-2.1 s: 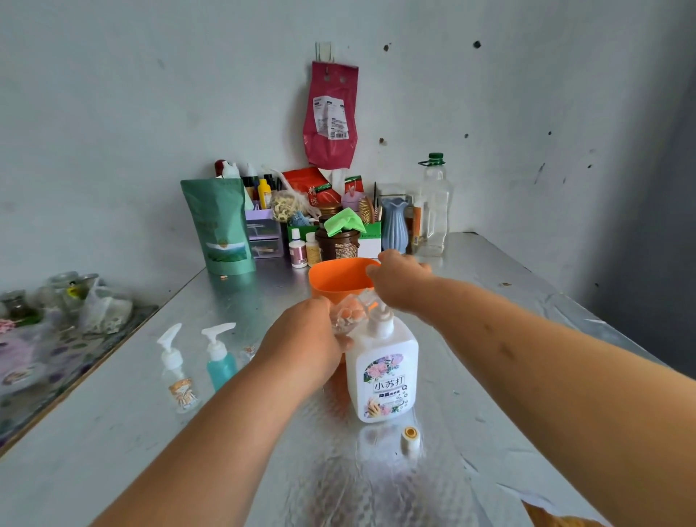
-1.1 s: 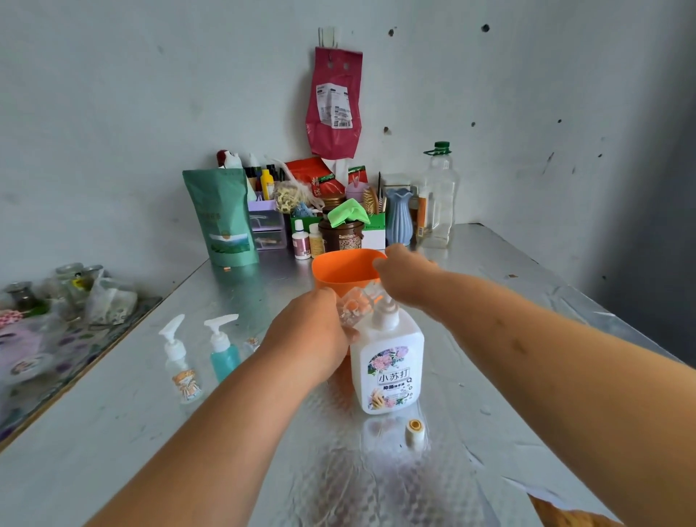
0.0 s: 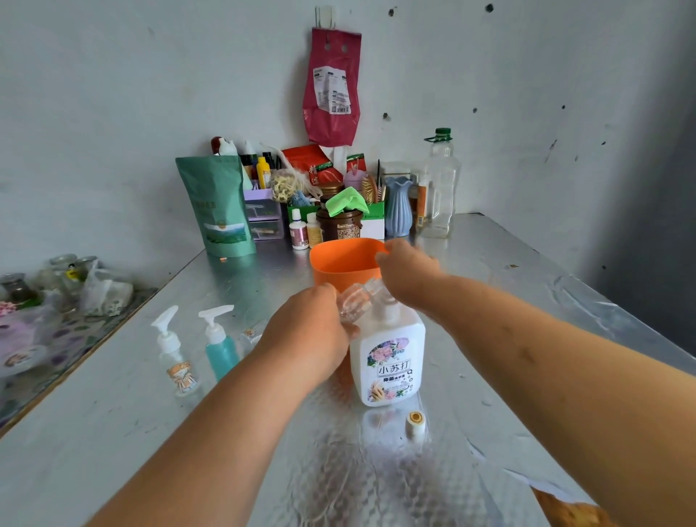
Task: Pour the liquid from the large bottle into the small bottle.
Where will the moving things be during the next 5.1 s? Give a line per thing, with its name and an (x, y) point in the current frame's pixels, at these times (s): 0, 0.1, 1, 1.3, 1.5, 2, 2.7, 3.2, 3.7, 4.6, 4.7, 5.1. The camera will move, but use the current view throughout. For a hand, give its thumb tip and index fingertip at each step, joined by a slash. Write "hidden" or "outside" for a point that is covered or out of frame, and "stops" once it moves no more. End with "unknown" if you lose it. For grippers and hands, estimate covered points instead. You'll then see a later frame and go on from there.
right hand: (385, 259)/(386, 247) (387, 266)/(382, 254) (385, 260)/(383, 245) (384, 248)/(388, 253) (387, 252)/(390, 257) (385, 260)/(386, 245) (382, 253)/(385, 260) (384, 243)/(391, 244) (390, 262)/(384, 246) (386, 256)/(382, 237) (384, 256)/(380, 238) (393, 246)/(389, 241)

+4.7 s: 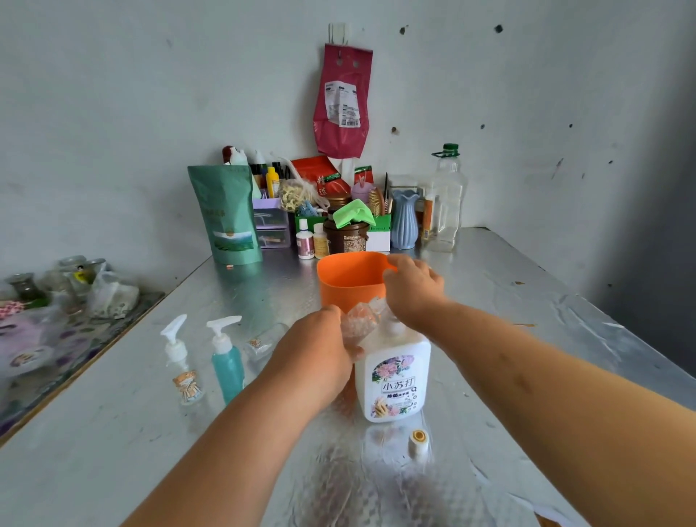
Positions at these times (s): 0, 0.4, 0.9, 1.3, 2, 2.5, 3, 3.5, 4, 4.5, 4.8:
left hand: (363, 342)/(345, 326) (366, 335)/(345, 319) (366, 345)/(348, 327) (367, 337)/(350, 321) (363, 340)/(348, 321) (362, 335)/(349, 317) (365, 336)/(348, 322) (361, 335)/(348, 319) (361, 331)/(346, 312) (365, 339)/(350, 324) (365, 334)/(350, 317)
right hand: (391, 271)/(387, 253) (401, 262)/(396, 256) (390, 275)/(384, 258) (390, 262)/(394, 260) (402, 274)/(395, 260) (397, 281)/(395, 253) (402, 267)/(394, 258) (397, 277)/(396, 258) (392, 270)/(394, 269) (396, 277)/(393, 255) (391, 269)/(386, 266)

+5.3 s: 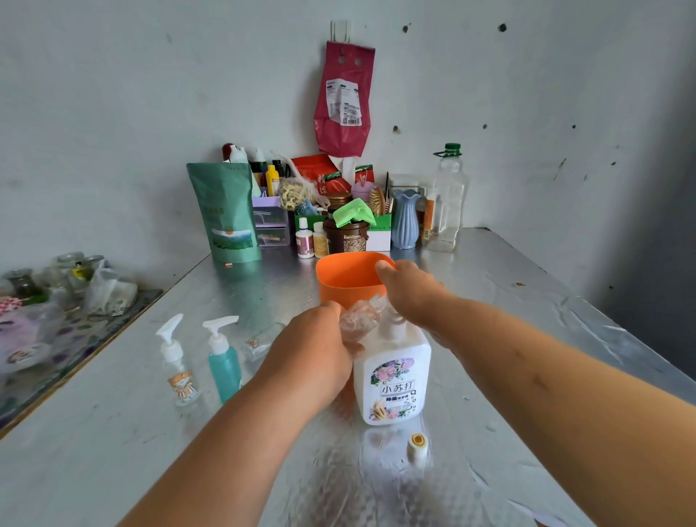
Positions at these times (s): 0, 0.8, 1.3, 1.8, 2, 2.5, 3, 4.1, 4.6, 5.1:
right hand: (382, 266)/(385, 271) (386, 272)/(381, 277) (388, 269)/(386, 257) (388, 278)/(382, 285) (392, 286)/(382, 284) (390, 273)/(387, 280) (392, 283)/(386, 278) (389, 262)/(389, 254) (394, 281)/(383, 272) (391, 269)/(390, 271)

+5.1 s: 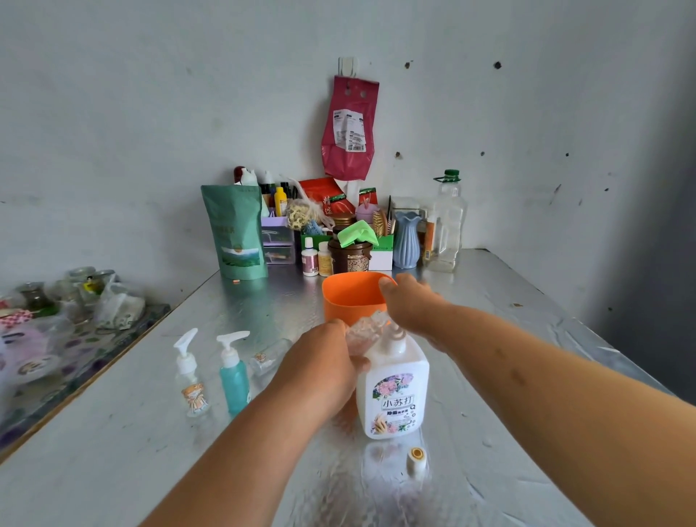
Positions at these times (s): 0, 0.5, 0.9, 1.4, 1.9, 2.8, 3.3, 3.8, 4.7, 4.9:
small frosted plastic bottle: (360, 336) (360, 344) (361, 336) (360, 343) (361, 336) (361, 336) (359, 343) (360, 336) (356, 352) (360, 358)
left hand: (369, 352)/(352, 337) (367, 359)/(352, 344) (369, 352)/(354, 336) (368, 358)/(352, 345) (370, 352)/(355, 334) (370, 353)/(355, 337) (368, 358)/(355, 343) (369, 351)/(354, 332) (371, 369)/(356, 361) (374, 376)/(364, 360)
right hand: (392, 289)/(392, 291) (396, 301)/(384, 297) (396, 288)/(395, 291) (396, 304)/(385, 299) (397, 289)/(392, 288) (397, 291)/(391, 291) (396, 301)/(385, 293) (397, 294)/(389, 298) (434, 313)/(426, 337) (423, 399)/(428, 407)

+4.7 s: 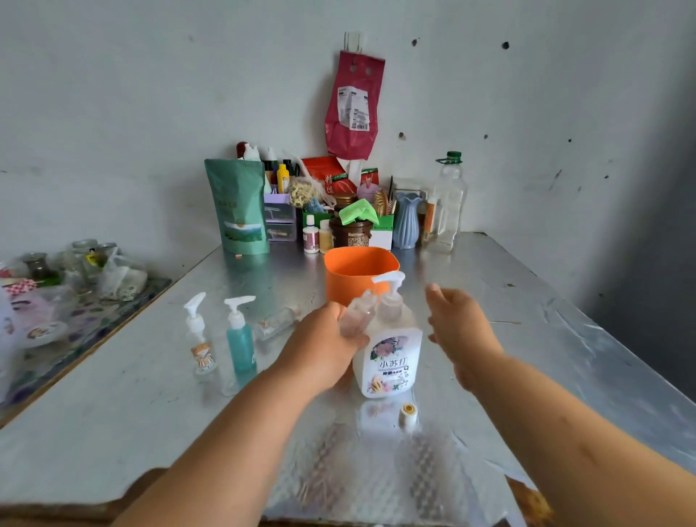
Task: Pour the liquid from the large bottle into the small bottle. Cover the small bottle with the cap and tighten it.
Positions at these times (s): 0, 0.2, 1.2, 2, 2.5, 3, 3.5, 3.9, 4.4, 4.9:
small frosted plastic bottle: (356, 316) (359, 321) (319, 386) (318, 389) (318, 387) (318, 386) (317, 386) (315, 387) (320, 363) (278, 377)
white cap with yellow top: (408, 415) (408, 415) (353, 356) (327, 365) (311, 370) (312, 369) (311, 366) (312, 364) (324, 339) (276, 352)
left hand: (370, 332)/(356, 324) (372, 338)/(363, 324) (336, 395)/(324, 360) (329, 391)/(319, 357) (329, 388)/(316, 358) (328, 389)/(317, 357) (327, 387)/(312, 358) (328, 386)/(320, 361) (247, 350)/(269, 348) (206, 366)/(215, 352)
right hand: (430, 282)/(422, 306) (417, 360)/(421, 369) (352, 356)/(345, 350) (296, 364)/(312, 352) (296, 358)/(327, 361) (295, 355)/(323, 353) (316, 362)/(302, 353) (320, 360)/(310, 359) (330, 342)/(327, 332) (279, 310)/(279, 307)

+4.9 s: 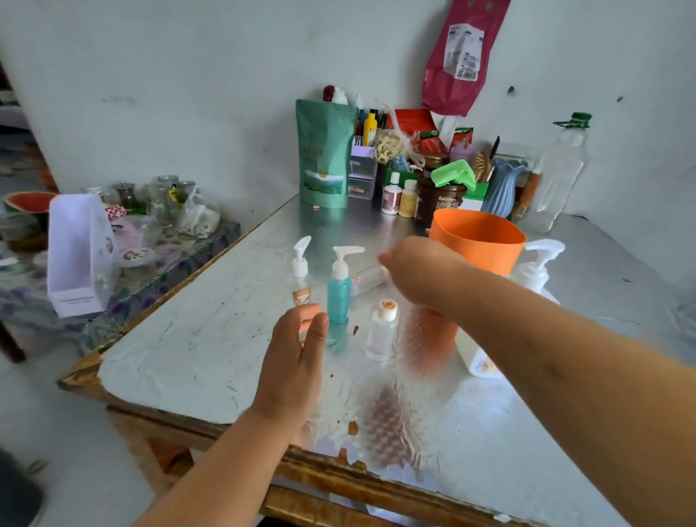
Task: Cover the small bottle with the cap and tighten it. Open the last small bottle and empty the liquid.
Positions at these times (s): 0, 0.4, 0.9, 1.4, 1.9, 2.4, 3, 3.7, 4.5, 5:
small clear plastic bottle: (369, 279) (363, 281) (374, 291) (383, 245) (463, 342) (493, 381) (478, 378) (479, 376) (471, 317) (499, 267)
small plain white cap: (381, 282) (374, 288) (366, 296) (371, 242) (431, 289) (520, 360) (509, 358) (518, 349) (538, 409) (538, 409)
left hand: (322, 313)/(322, 300) (313, 311)/(307, 299) (318, 315)/(313, 304) (328, 319)/(321, 308) (426, 363)/(415, 303) (505, 398)/(495, 350) (496, 395)/(490, 349) (498, 395)/(487, 342) (492, 337)/(470, 308) (508, 284)/(488, 265)
right hand: (394, 266)/(388, 263) (388, 275)/(360, 254) (395, 295)/(380, 269) (383, 255)/(396, 253) (450, 338)/(470, 316) (511, 359)/(514, 362) (505, 365)/(503, 319) (510, 345)/(509, 316) (598, 222)/(575, 248) (524, 231)/(504, 241)

